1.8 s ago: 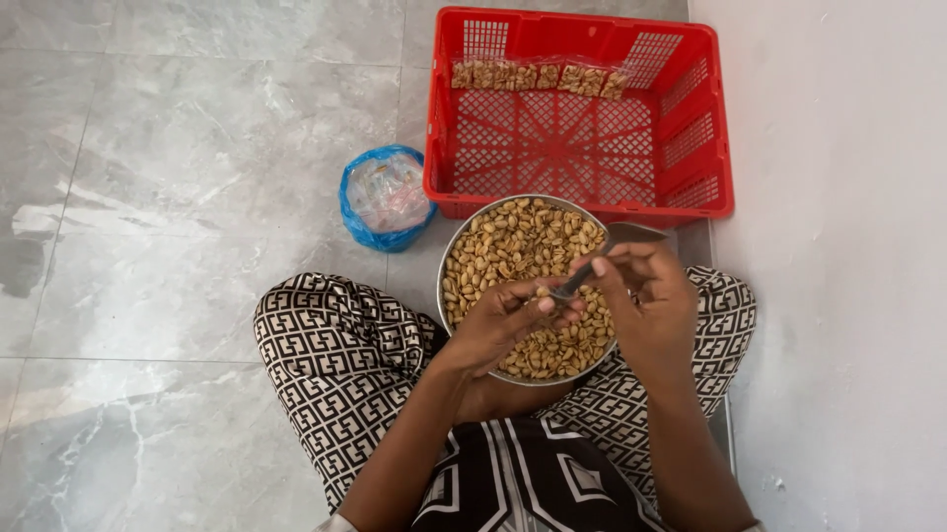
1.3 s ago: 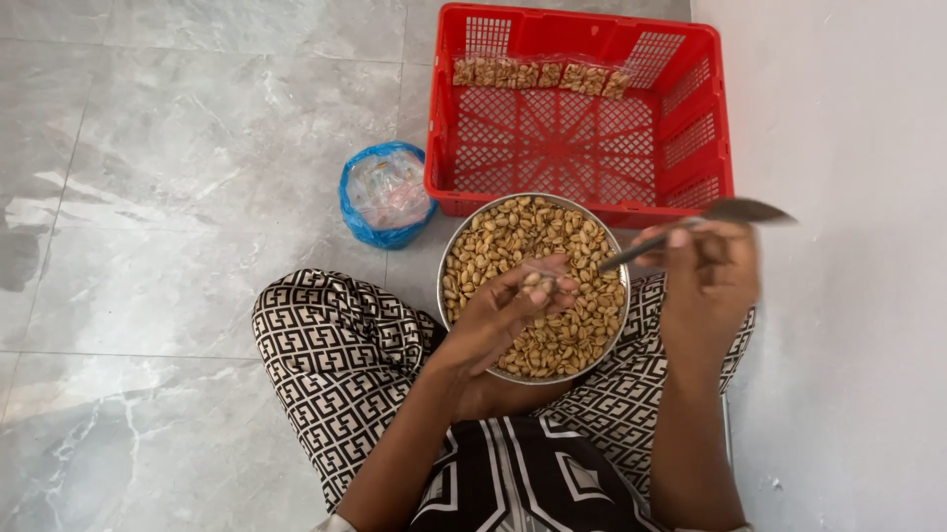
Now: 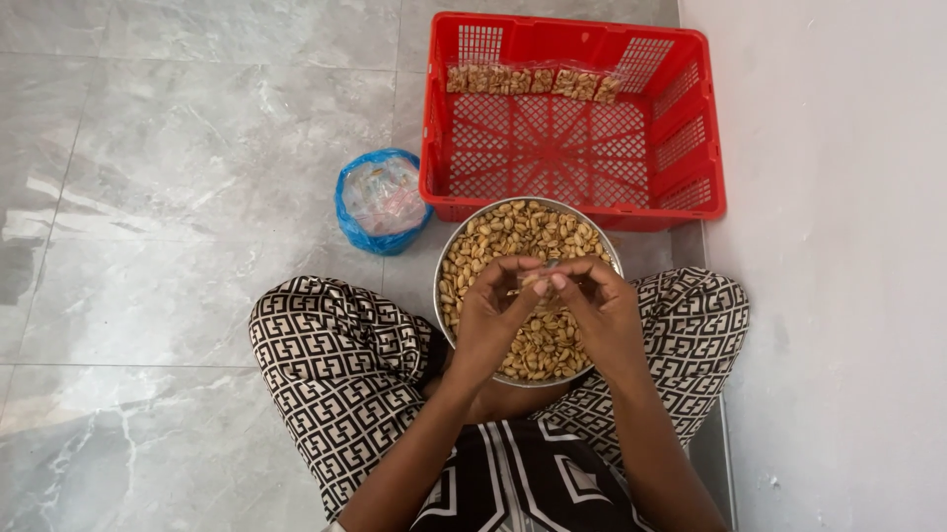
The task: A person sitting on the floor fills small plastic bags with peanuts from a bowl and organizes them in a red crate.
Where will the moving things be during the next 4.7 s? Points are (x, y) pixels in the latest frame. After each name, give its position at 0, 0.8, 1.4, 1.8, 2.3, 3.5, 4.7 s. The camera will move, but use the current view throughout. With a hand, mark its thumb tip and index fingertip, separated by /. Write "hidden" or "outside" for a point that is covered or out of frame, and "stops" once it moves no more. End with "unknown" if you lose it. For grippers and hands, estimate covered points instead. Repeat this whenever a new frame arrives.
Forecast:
left hand: (547, 282)/(544, 264) (525, 271)/(536, 276) (508, 263)/(522, 259) (514, 265)/(513, 249) (528, 272)/(531, 273) (547, 271)/(544, 273) (505, 262)/(516, 268)
right hand: (550, 273)/(544, 276) (546, 270)/(537, 282) (549, 270)/(558, 252) (546, 275)/(540, 261) (547, 268)/(537, 274) (560, 270)/(548, 284) (549, 266)/(547, 251)

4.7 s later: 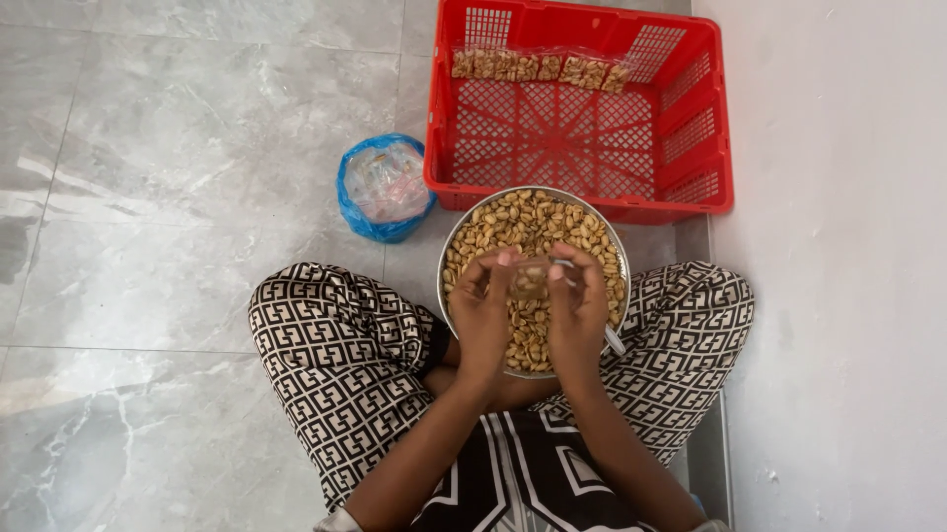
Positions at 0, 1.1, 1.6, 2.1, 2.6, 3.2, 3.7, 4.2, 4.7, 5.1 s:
left hand: (508, 256)/(520, 262) (531, 262)/(538, 270) (521, 260)/(521, 261) (523, 266)/(523, 268) (514, 258)/(514, 266) (519, 264)/(518, 270) (519, 264)/(519, 272) (507, 260)/(508, 269) (526, 257)/(519, 251) (525, 259)/(529, 270)
right hand: (553, 261)/(552, 244) (570, 264)/(539, 276) (544, 274)/(536, 266) (534, 277)/(532, 277) (545, 276)/(537, 271) (559, 267)/(546, 268) (539, 282)/(534, 279) (540, 278)/(539, 243) (527, 294)/(512, 284) (537, 281)/(510, 299)

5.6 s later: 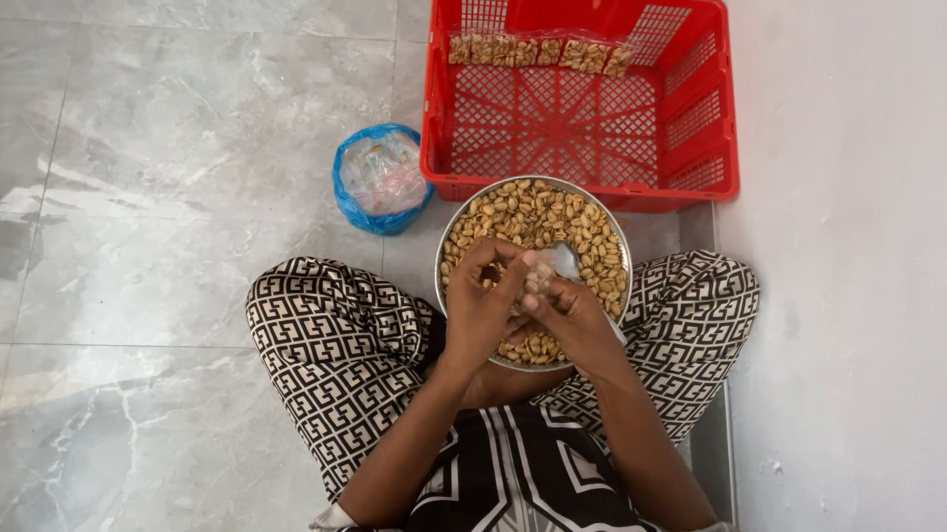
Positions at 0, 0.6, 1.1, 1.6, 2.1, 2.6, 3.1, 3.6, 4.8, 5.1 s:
small clear bag of peanuts: (536, 279) (517, 258) (530, 275) (539, 268) (532, 271) (534, 271) (543, 280) (539, 260) (544, 270) (535, 266)
left hand: (531, 257)/(530, 262) (508, 242)/(511, 244) (521, 247)/(522, 240) (528, 272)/(524, 266) (523, 268)/(525, 272) (527, 267)/(528, 268) (535, 275)/(540, 269) (530, 276)/(518, 243) (535, 278)/(533, 274) (544, 278)/(526, 247)
right hand: (524, 296)/(512, 307) (515, 288)/(527, 247) (532, 276)/(517, 281) (537, 272)/(532, 258) (529, 279)/(533, 271) (537, 274)/(532, 281) (554, 265)/(543, 265) (547, 270)/(543, 268) (564, 259)/(556, 266) (568, 261)/(560, 270)

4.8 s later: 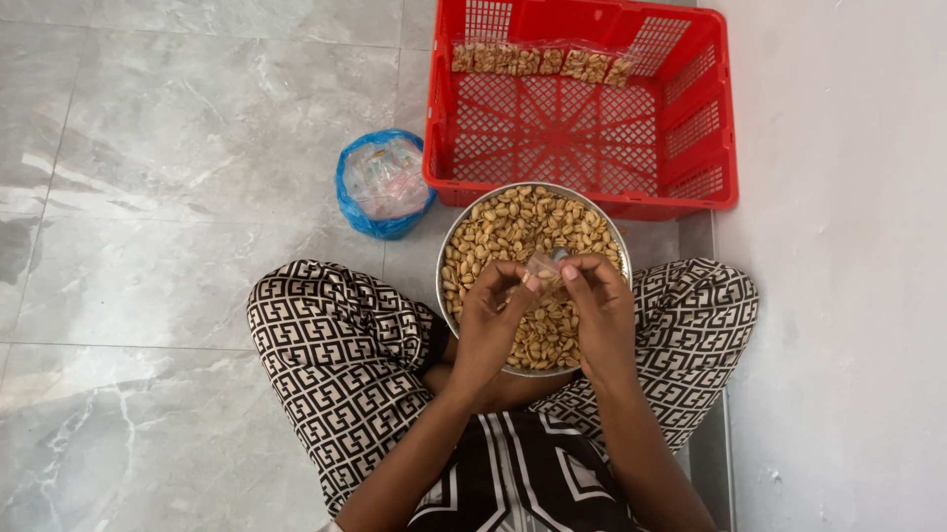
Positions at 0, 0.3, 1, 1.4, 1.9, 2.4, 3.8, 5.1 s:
left hand: (536, 281)/(534, 278) (545, 282)/(527, 251) (528, 271)/(523, 248) (519, 266)/(520, 251) (491, 253)/(524, 254) (532, 286)/(524, 242) (536, 279)/(533, 259) (535, 284)/(519, 248)

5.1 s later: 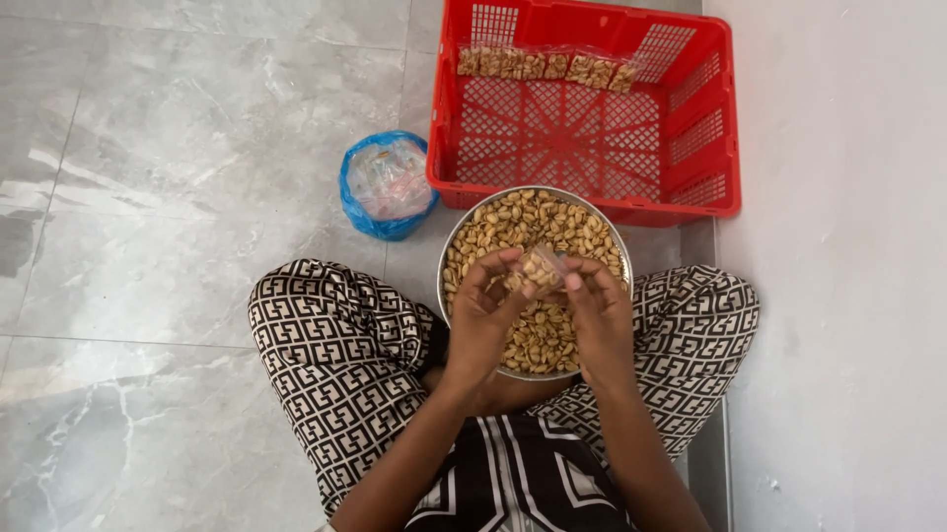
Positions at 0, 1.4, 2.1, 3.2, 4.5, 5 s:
small clear bag of peanuts: (537, 272) (535, 291) (540, 277) (540, 290) (530, 283) (526, 279)
left hand: (537, 285)/(521, 249) (524, 272)/(541, 280) (525, 270)/(516, 246) (536, 272)/(539, 274) (521, 274)/(521, 270) (511, 267)/(513, 272)
right hand: (569, 268)/(554, 260) (554, 270)/(542, 285) (546, 270)/(544, 254) (553, 269)/(542, 280) (545, 269)/(531, 283) (546, 276)/(538, 291)

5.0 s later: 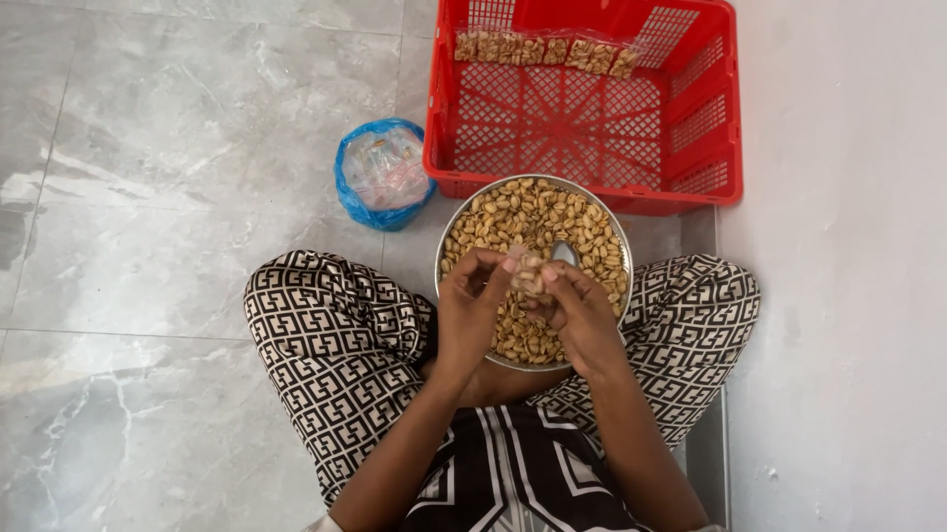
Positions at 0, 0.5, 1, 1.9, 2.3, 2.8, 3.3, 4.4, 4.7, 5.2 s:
small clear bag of peanuts: (527, 272) (530, 271) (525, 269) (538, 280) (534, 278) (527, 278) (542, 284) (561, 268) (548, 243) (553, 266)
left hand: (512, 260)/(513, 264) (510, 262)/(512, 266) (517, 259)/(510, 251) (527, 260)/(527, 262) (522, 257)/(522, 260) (523, 253)/(523, 255) (562, 294)/(556, 286) (568, 306)/(569, 291) (546, 261)/(536, 248) (538, 267)/(535, 241)
right hand: (547, 269)/(538, 284) (557, 265)/(541, 283) (522, 288)/(528, 231) (518, 290)/(505, 301) (510, 296)/(508, 314) (548, 265)/(538, 253) (555, 262)/(553, 273) (582, 238)/(576, 253) (552, 251)/(553, 242) (555, 252)/(549, 232)

